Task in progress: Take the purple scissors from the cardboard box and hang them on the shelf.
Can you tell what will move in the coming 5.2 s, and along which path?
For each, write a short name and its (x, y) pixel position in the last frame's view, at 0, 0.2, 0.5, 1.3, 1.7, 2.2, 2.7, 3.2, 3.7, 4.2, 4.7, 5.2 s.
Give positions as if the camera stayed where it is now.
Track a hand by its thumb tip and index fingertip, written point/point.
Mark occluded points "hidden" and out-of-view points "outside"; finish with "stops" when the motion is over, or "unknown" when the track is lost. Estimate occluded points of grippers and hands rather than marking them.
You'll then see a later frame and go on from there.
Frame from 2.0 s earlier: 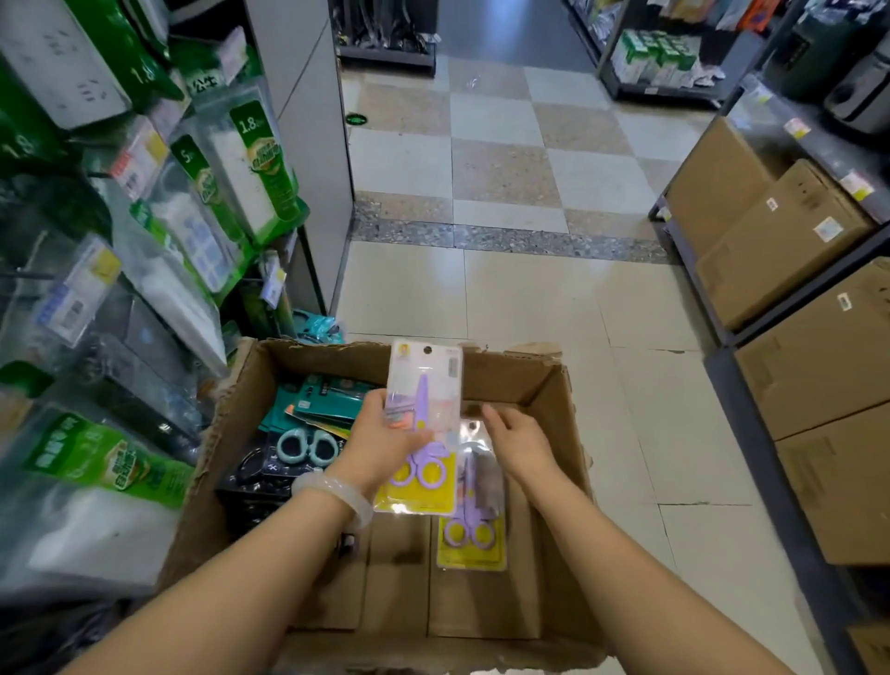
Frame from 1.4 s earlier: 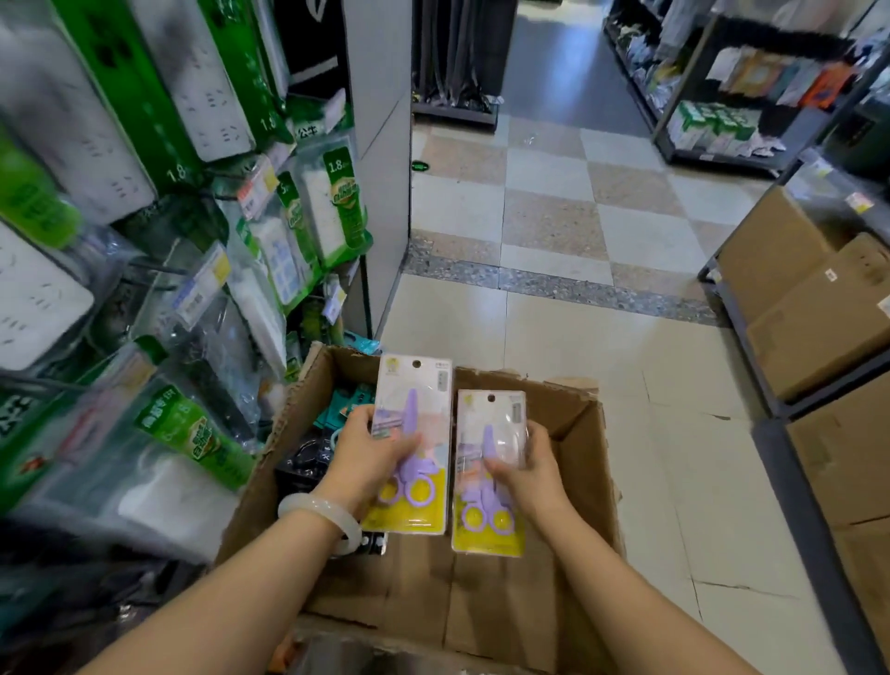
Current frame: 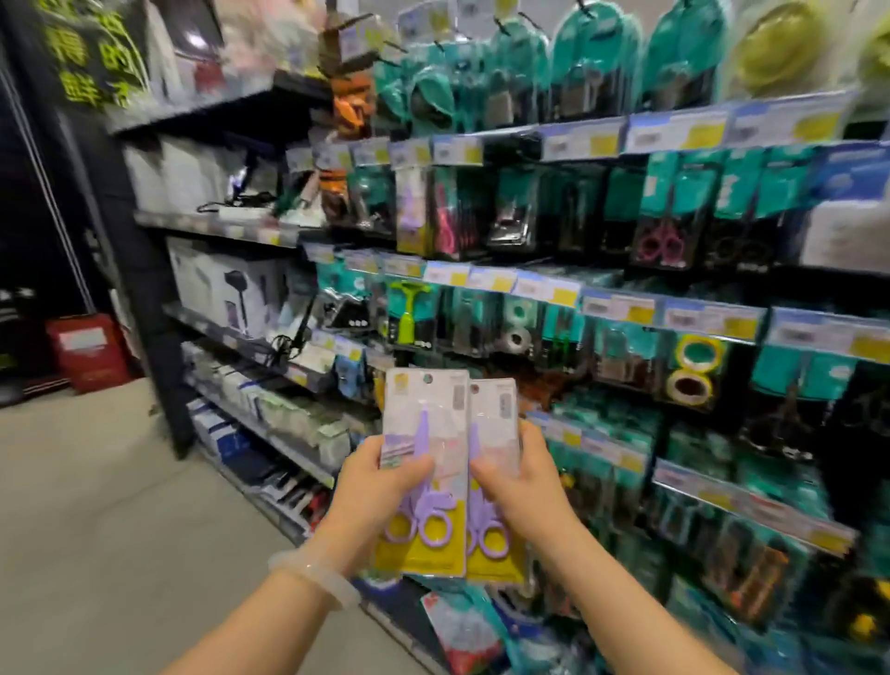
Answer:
purple scissors pack: (423, 473) (340, 416) (311, 336) (339, 222) (340, 221) (339, 217) (340, 214) (340, 216) (340, 216) (337, 216) (339, 218) (353, 224)
purple scissors pack: (491, 480) (405, 418) (370, 331) (386, 210) (384, 209) (386, 210) (384, 209) (389, 212) (387, 209) (417, 211) (415, 211) (388, 203)
left hand: (429, 462)/(429, 449) (346, 407)/(343, 396) (321, 331)/(316, 328) (348, 220)/(350, 217) (353, 220)/(352, 217) (351, 216)/(349, 211) (352, 212)/(350, 207) (349, 213)/(351, 208) (352, 215)/(350, 209) (347, 214)/(348, 207) (348, 216)/(351, 210) (363, 222)/(367, 218)
right hand: (467, 455)/(491, 421) (381, 398)/(403, 371) (359, 314)/(372, 292) (381, 190)/(392, 177) (386, 181)/(391, 175) (390, 181)/(389, 177) (385, 181)/(387, 176) (391, 187)/(393, 181) (390, 181)/(388, 176) (415, 191)/(434, 174) (413, 202)/(429, 185) (381, 195)/(400, 181)

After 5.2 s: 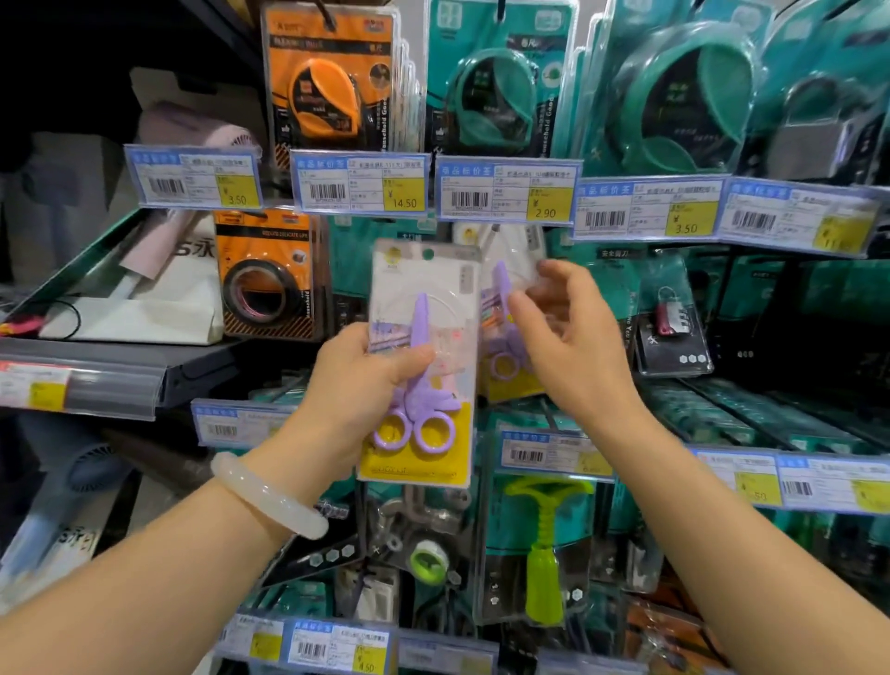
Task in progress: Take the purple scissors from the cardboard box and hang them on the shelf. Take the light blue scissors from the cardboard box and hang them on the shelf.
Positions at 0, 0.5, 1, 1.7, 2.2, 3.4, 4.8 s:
purple scissors pack: (421, 362) (492, 323) (495, 317) (484, 316) (489, 322) (490, 308) hidden
left hand: (431, 352)/(425, 337) (491, 300)/(470, 220) (485, 297)/(450, 222) (472, 300)/(434, 224) (483, 304)/(454, 231) (647, 425)/(665, 358) unknown
right hand: (508, 293)/(532, 259) (515, 275)/(533, 234) (499, 276)/(519, 223) (490, 276)/(508, 222) (502, 285)/(522, 229) (682, 383)/(682, 337) unknown

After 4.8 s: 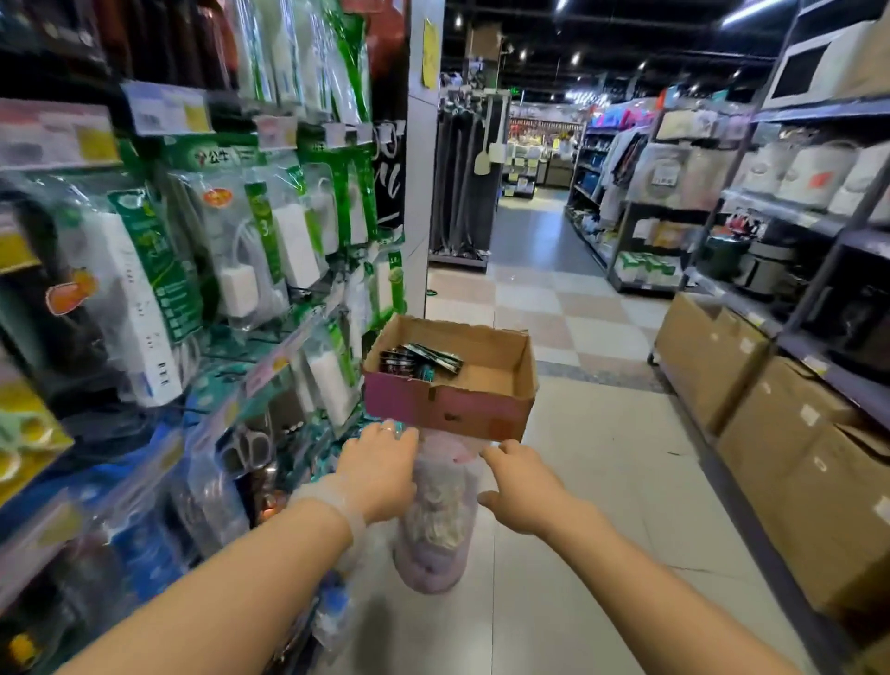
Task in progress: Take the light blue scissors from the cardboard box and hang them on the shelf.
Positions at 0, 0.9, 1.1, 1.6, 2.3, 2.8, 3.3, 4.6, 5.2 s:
light blue scissors pack: hidden (434, 349) (434, 349) (436, 353) (455, 351) (455, 329) (349, 346) hidden hidden
light blue scissors pack: hidden hidden hidden (424, 353) (433, 355) (430, 335) (298, 356) hidden hidden
left hand: (413, 473)/(411, 426) (420, 338)/(407, 334) (419, 340)/(405, 337) (424, 346)/(417, 348) (442, 359)/(435, 362) (434, 331)/(424, 346) (318, 355)/(304, 352) unknown
right hand: (477, 490)/(485, 454) (453, 346)/(459, 345) (446, 348)/(450, 350) (431, 355)/(447, 360) (448, 362)/(452, 356) (447, 335)/(446, 333) (337, 352)/(332, 332) unknown

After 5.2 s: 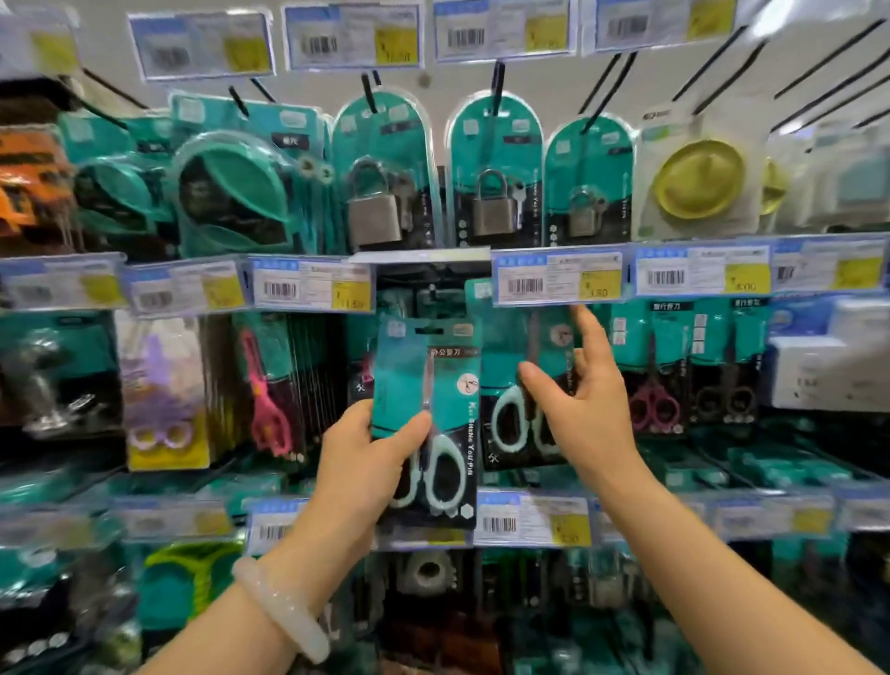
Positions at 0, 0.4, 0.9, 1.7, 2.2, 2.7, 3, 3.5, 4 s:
light blue scissors pack: (526, 376) (550, 377) (548, 377) (552, 373) (555, 381) (548, 375) (530, 362) (530, 355) hidden
light blue scissors pack: (427, 420) (442, 421) (434, 421) (450, 421) (430, 418) (423, 425) (426, 424) (449, 423) (540, 386)
left hand: (427, 412)/(418, 407) (443, 413)/(436, 400) (434, 410)/(427, 401) (450, 408)/(441, 402) (429, 408)/(425, 403) (425, 414)/(418, 411) (428, 413)/(422, 409) (444, 417)/(440, 407) (519, 370)/(523, 371)
right hand: (523, 360)/(566, 296) (546, 352)/(590, 289) (548, 357)/(573, 291) (551, 350)/(573, 287) (557, 350)/(580, 285) (550, 354)/(564, 295) (529, 359)/(534, 294) (517, 389)/(518, 397) (558, 357)/(598, 300)

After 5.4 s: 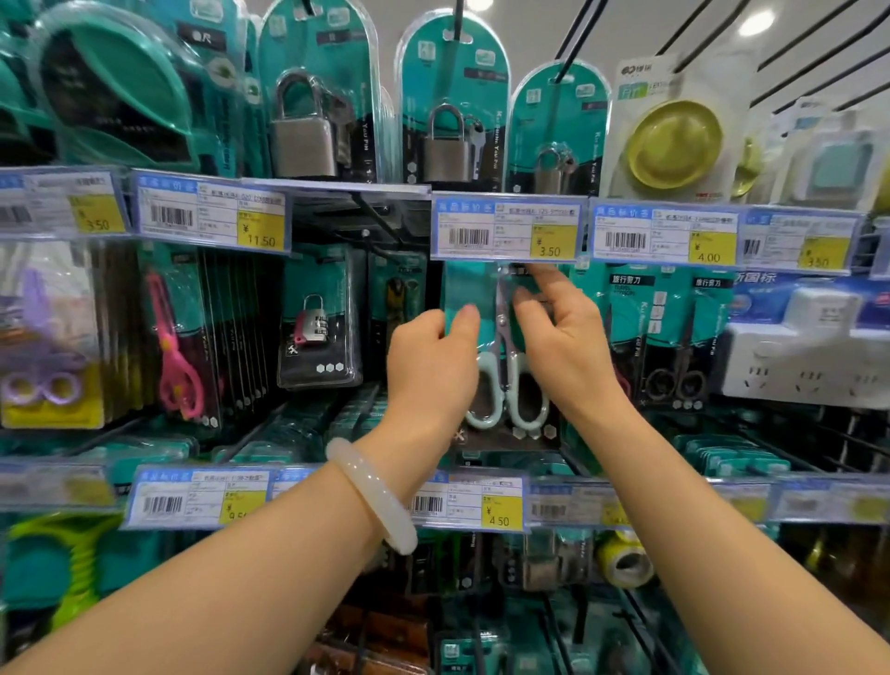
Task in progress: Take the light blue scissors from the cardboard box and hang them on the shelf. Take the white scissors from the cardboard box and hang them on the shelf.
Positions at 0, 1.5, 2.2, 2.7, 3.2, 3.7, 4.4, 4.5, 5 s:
left hand: (470, 302)/(449, 343) outside outside outside outside outside outside outside outside
right hand: (518, 289)/(506, 246) outside unknown

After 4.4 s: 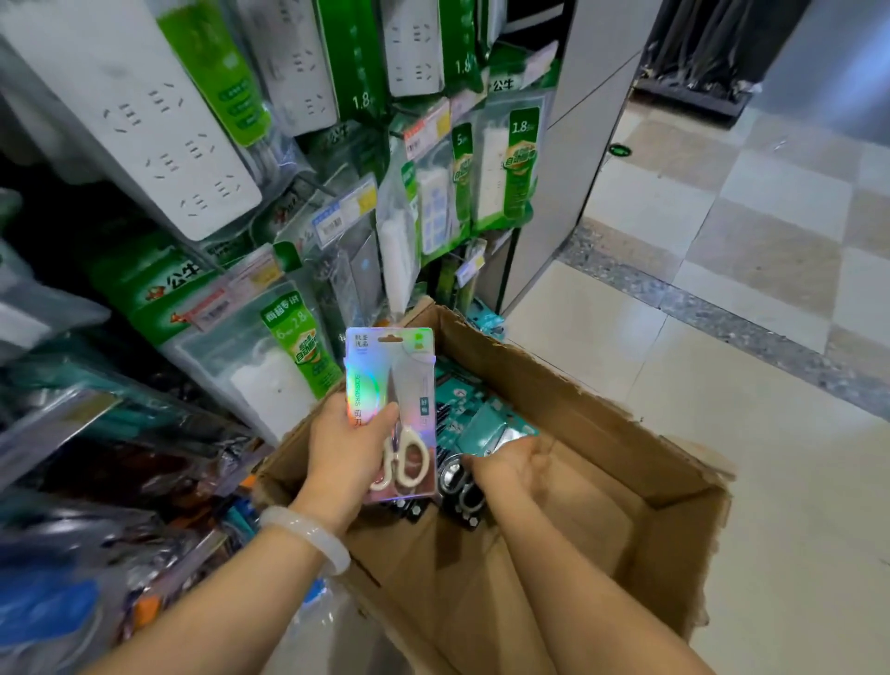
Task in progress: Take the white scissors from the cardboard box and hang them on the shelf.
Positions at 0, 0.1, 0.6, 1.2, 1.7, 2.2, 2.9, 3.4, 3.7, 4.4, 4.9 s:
light blue scissors pack: (480, 459) (475, 458) (479, 459) (387, 432) hidden hidden hidden hidden hidden hidden hidden
white scissors in holographic pack: (392, 413) (390, 413) (388, 424) (277, 456) hidden hidden hidden hidden hidden hidden hidden
left hand: (394, 404)/(390, 399) (391, 405)/(387, 401) (389, 414)/(391, 409) (273, 444)/(242, 475) unknown
right hand: (465, 453)/(542, 443) (462, 454)/(535, 440) (480, 455)/(488, 457) (408, 411)/(393, 398) unknown

